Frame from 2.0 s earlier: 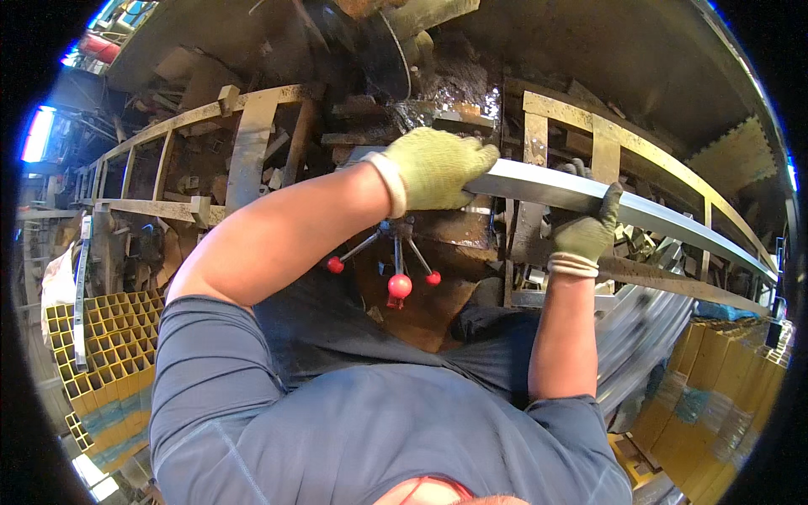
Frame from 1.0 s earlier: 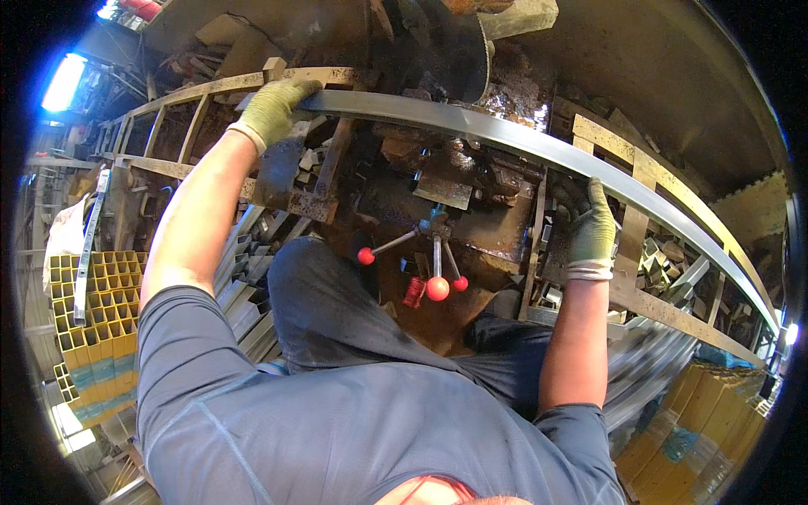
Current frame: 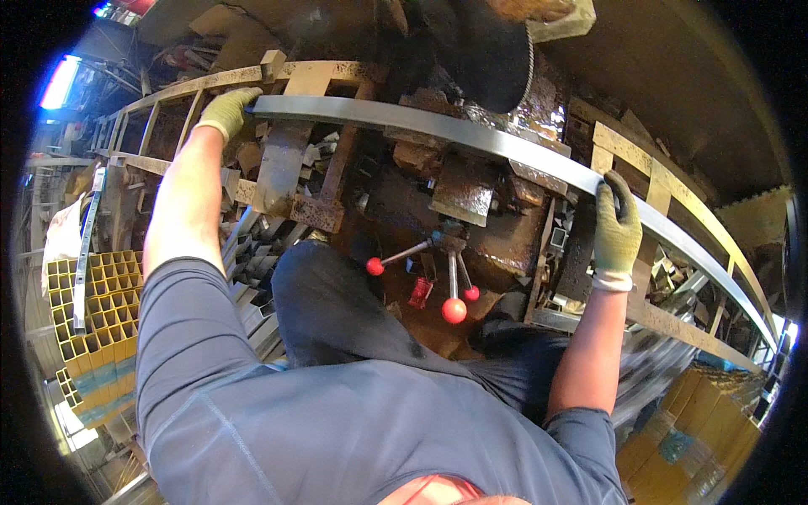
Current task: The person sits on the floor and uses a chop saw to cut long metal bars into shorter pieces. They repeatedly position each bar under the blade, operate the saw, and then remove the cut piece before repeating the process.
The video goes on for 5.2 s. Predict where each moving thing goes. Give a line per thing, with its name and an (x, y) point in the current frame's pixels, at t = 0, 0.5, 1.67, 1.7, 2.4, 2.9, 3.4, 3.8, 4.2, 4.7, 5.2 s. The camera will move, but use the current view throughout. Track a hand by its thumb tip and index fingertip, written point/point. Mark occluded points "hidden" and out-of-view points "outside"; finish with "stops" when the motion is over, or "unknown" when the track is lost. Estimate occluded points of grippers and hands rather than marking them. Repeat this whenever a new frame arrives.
long square metal bar: (473, 134) (435, 122) (410, 121) (408, 121) (376, 115) (368, 114) (423, 124) (453, 132) (449, 127) stops
left hand: (233, 115)/(254, 94) (350, 122)/(368, 93) (323, 118)/(341, 93) (323, 118)/(342, 95) (272, 115)/(294, 93) (256, 118)/(276, 93) (326, 125)/(344, 91) (335, 127)/(350, 93) (373, 127)/(388, 96) stops
right hand: (603, 189)/(608, 176) (627, 191)/(622, 177) (628, 201)/(622, 182) (626, 200)/(621, 180) (616, 195)/(611, 175) (620, 200)/(612, 180) (608, 196)/(605, 179) (595, 195)/(597, 177) (549, 237)/(554, 220) (456, 270)/(464, 272) (381, 243)/(373, 244)

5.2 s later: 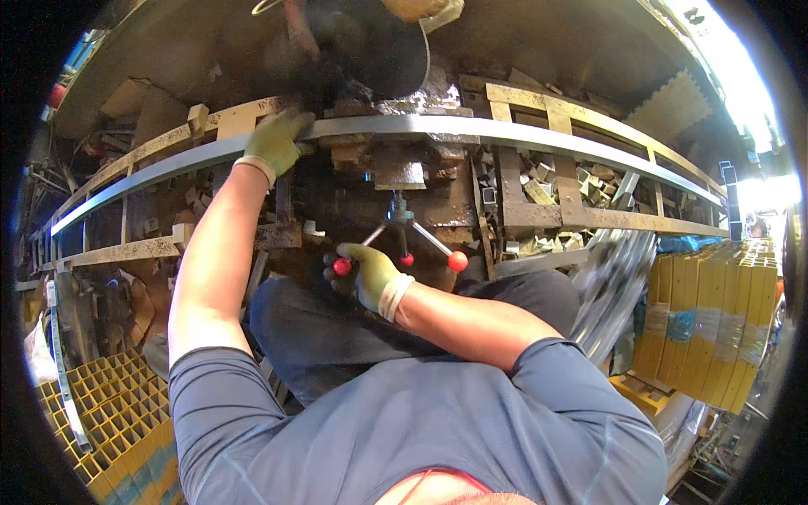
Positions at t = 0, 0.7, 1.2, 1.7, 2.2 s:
long square metal bar: (372, 124) (384, 122) (331, 128) stops
left hand: (303, 144)/(309, 114) (311, 139)/(313, 110) (374, 239)/(373, 247) (365, 190)/(355, 182) (283, 114)/(278, 107)
right hand: (342, 242)/(335, 247) (421, 235)/(431, 237) (421, 231)/(432, 231) (431, 236)/(435, 220) outside

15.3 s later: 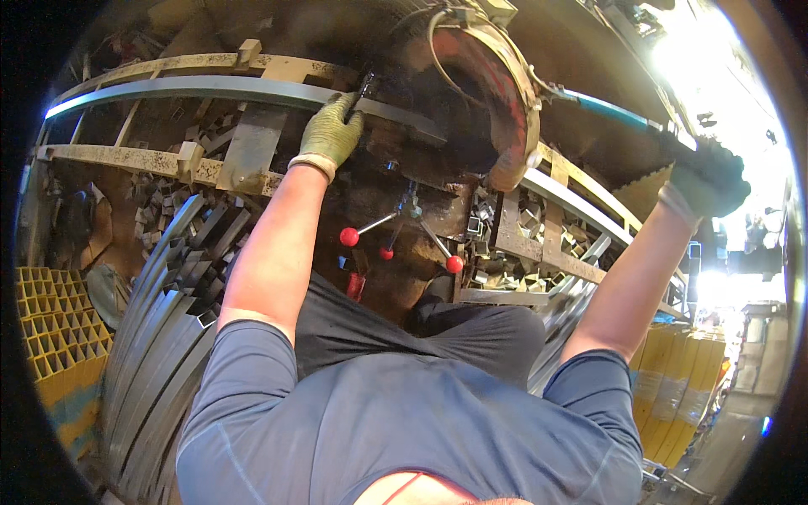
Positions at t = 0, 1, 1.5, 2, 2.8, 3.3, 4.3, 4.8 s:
three-spoke vise handle with red knobs: (409, 211) (409, 211) (409, 211) (409, 211) (408, 211) (403, 215) (413, 214) (400, 225)
chop saw head with blue lever: (482, 91) (485, 47) (478, 37) (473, 39) (461, 44) stops
left hand: (358, 111)/(354, 95) (368, 114)/(366, 108) (378, 116)/(370, 111) (376, 116)/(366, 107) (379, 226)/(366, 219) (372, 237)/(363, 225) (395, 290)/(395, 273) (316, 117)/(318, 120)

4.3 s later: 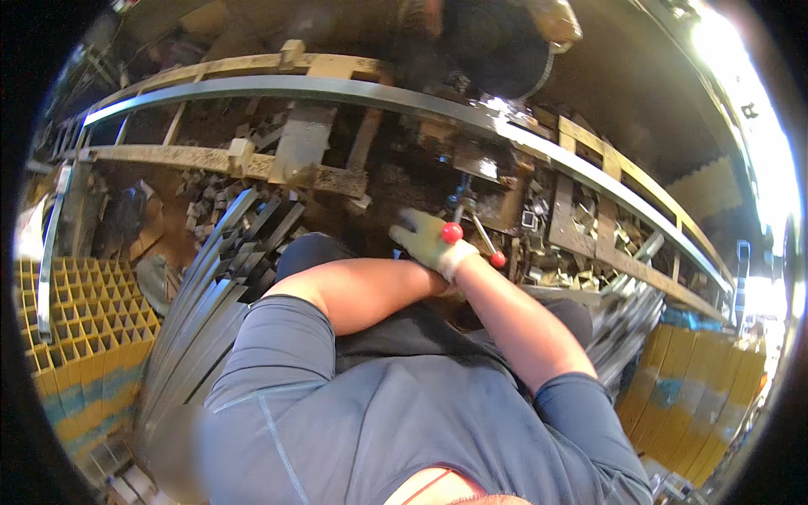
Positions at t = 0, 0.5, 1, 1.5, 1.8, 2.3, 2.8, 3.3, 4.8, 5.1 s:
long square metal bar: (297, 86) (297, 86) (307, 81) (296, 87) (277, 86) (283, 114) (257, 116) (214, 143) (224, 292) (224, 315)
three-spoke vise handle with red knobs: (465, 205) (457, 221) stops
left hand: (449, 283)/(449, 267) (364, 111)/(366, 114) (369, 83)/(363, 88) (361, 101)/(369, 106) (331, 99)/(333, 103) (249, 101)/(256, 100) (173, 147)/(190, 112) (167, 308)/(153, 199) (199, 392)/(195, 368) (201, 380)/(199, 362)
right hand: (394, 227)/(400, 214) (448, 273)/(448, 264) (449, 274)/(449, 260) (472, 174)/(475, 137) (432, 145)/(434, 110) (445, 160)/(443, 123) (448, 173)/(454, 130) (464, 181)/(482, 141) (357, 188)/(317, 167) (315, 227)/(272, 217)

